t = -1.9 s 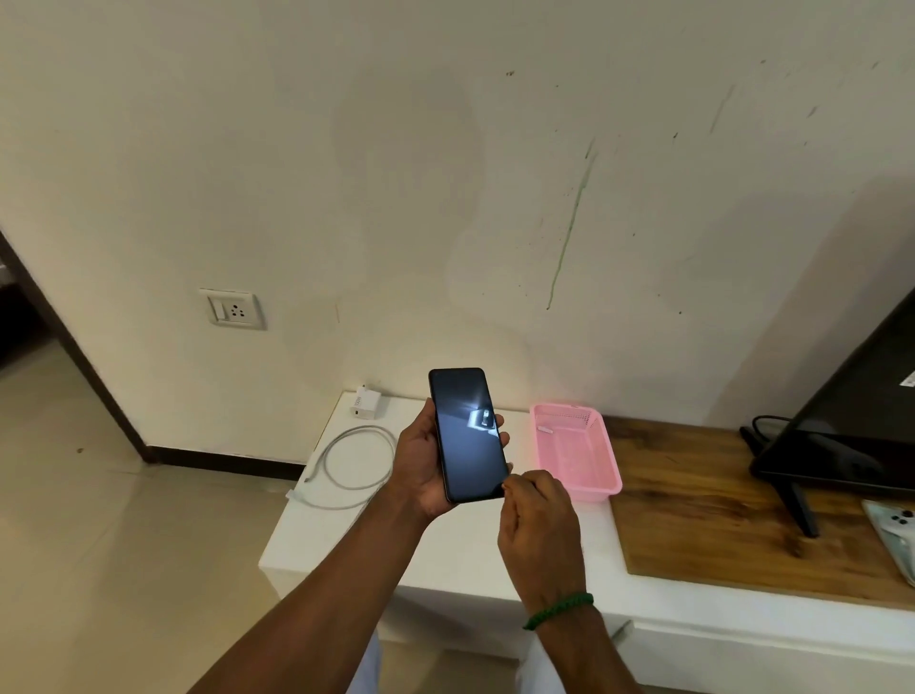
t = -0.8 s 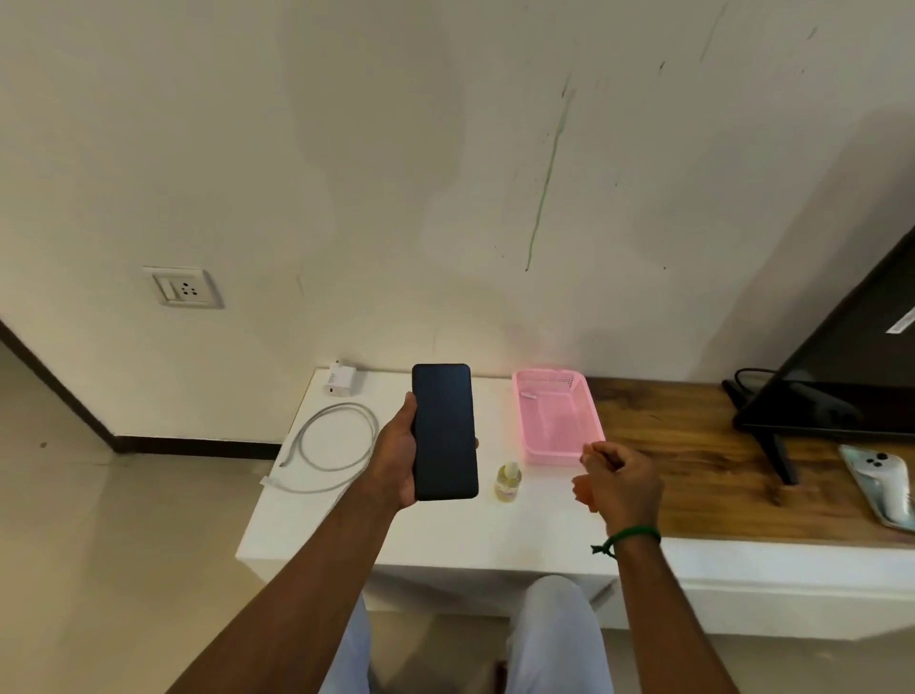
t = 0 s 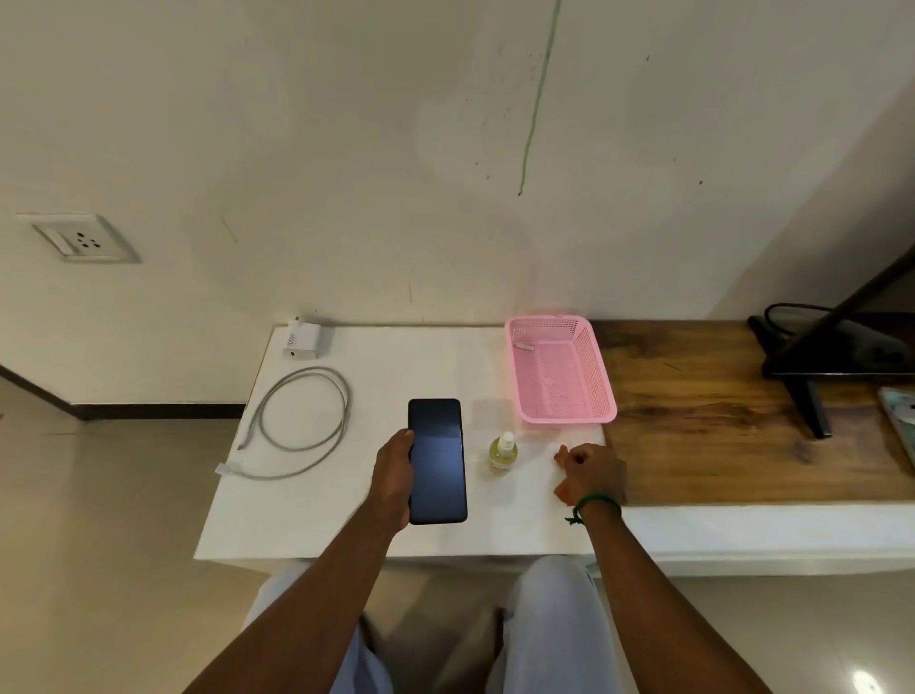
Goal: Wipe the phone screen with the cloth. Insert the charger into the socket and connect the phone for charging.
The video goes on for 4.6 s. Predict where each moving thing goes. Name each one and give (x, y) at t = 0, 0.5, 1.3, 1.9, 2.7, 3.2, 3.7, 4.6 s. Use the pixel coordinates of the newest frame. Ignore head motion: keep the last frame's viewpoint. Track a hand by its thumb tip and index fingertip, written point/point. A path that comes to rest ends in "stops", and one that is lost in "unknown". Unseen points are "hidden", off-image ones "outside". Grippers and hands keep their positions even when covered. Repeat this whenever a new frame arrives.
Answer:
white charger adapter: (302, 339) (302, 339) (302, 339) (302, 339) (302, 339) (302, 339) (298, 333) (193, 339)
left hand: (415, 436)/(432, 444) (409, 433)/(429, 439) (404, 445)/(417, 442) (403, 448)/(409, 451) (402, 447)/(409, 445) (387, 441)/(394, 452) (306, 336)/(267, 341) (215, 331)/(167, 338)
right hand: (561, 449)/(561, 470) (518, 447)/(516, 443) (451, 475)/(448, 484) (452, 476)/(453, 487) (452, 475)/(456, 489) (449, 475)/(446, 494) (322, 536)/(318, 550) (340, 445)/(340, 436)

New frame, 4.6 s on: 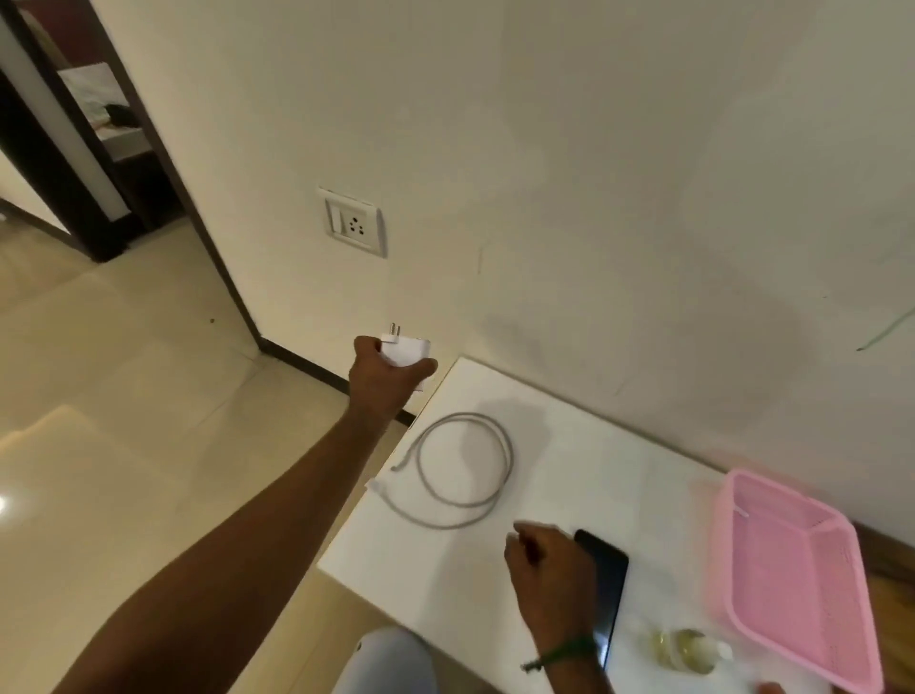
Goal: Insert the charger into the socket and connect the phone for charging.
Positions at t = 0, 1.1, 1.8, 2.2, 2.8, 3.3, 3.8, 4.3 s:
white charger adapter: (405, 352) (313, 467) (412, 445) (490, 484) (512, 541) stops
white charging cable: (455, 469) (455, 469) (449, 521) outside outside outside outside outside
left hand: (436, 361)/(389, 346) (348, 459)/(306, 456) (423, 423)/(422, 417) (492, 463)/(502, 455) (521, 518)/(523, 511) (523, 511)/(520, 504) (533, 524)/(523, 502) (532, 534)/(520, 510)
right hand: (506, 542)/(510, 532) (374, 479)/(381, 483) (504, 455)/(504, 456) (545, 605)/(539, 609) (553, 693)/outside (536, 670)/outside (530, 660)/outside (522, 646)/outside

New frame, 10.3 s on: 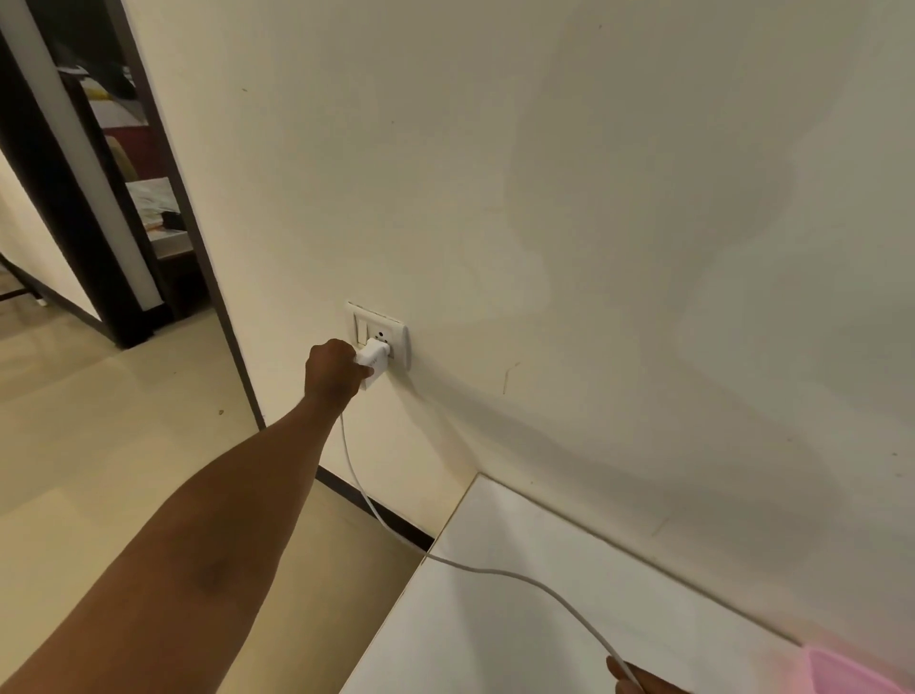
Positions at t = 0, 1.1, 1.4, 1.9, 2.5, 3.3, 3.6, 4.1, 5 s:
white charging cable: hidden (511, 648) (511, 657) outside outside outside outside outside outside

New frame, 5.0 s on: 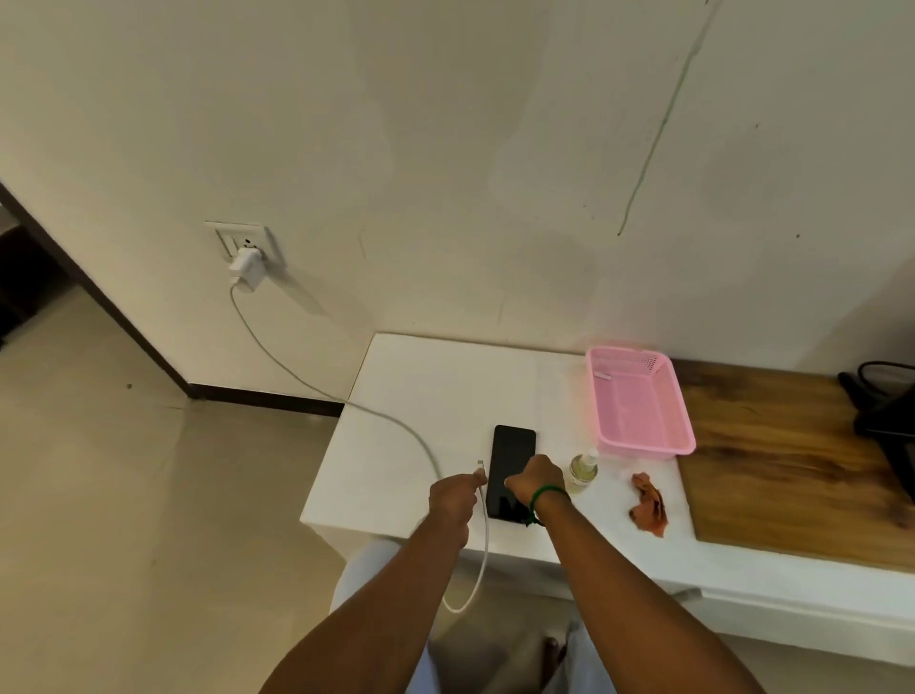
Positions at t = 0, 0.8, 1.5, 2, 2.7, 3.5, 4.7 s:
black smartphone: (510, 472) (514, 470) (508, 435) (507, 412) (507, 385) (485, 313) (496, 316)
white charging cable: (422, 441) (426, 443) (422, 436) (420, 444) (405, 442) (446, 491) (445, 499)
left hand: (488, 475)/(485, 487) (502, 471)/(502, 482) (502, 423)/(508, 431) (506, 387)/(513, 391) (469, 342)/(529, 353) (432, 264)/(498, 271) (440, 267)/(513, 275)
right hand: (511, 483)/(519, 485) (534, 455)/(526, 472) (522, 402)/(506, 422) (499, 409)/(498, 416) (522, 375)/(524, 382) (518, 409)/(511, 419) (518, 404)/(511, 425)

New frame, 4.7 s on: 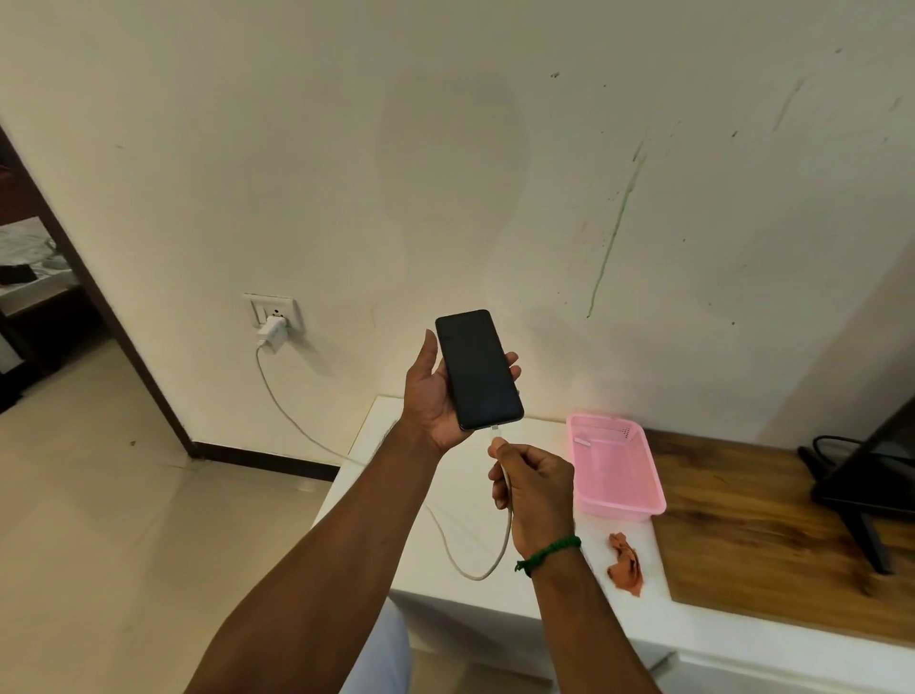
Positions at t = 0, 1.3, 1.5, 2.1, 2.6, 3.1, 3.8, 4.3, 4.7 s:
black smartphone: (479, 369) (502, 379) (507, 383) (507, 394) (496, 397) (503, 407) (508, 393) (506, 398) (497, 423)
white charging cable: (432, 518) (436, 529) (437, 526) (435, 526) (424, 512) (422, 498) (424, 491) (424, 490) (410, 482)
left hand: (438, 331)/(494, 341) (472, 350)/(528, 362) (480, 350)/(529, 362) (484, 361)/(519, 374) (459, 397)/(473, 406) (489, 466)/(506, 496) (508, 465)/(517, 478) (506, 470)/(516, 483) (463, 448)/(482, 462)
right hand: (495, 440)/(489, 457) (540, 384)/(515, 388) (554, 368)/(514, 370) (538, 392)/(511, 387) (523, 394)/(501, 390) (519, 398)/(503, 400) (507, 389)/(503, 385) (517, 392)/(499, 395) (513, 423)/(496, 426)

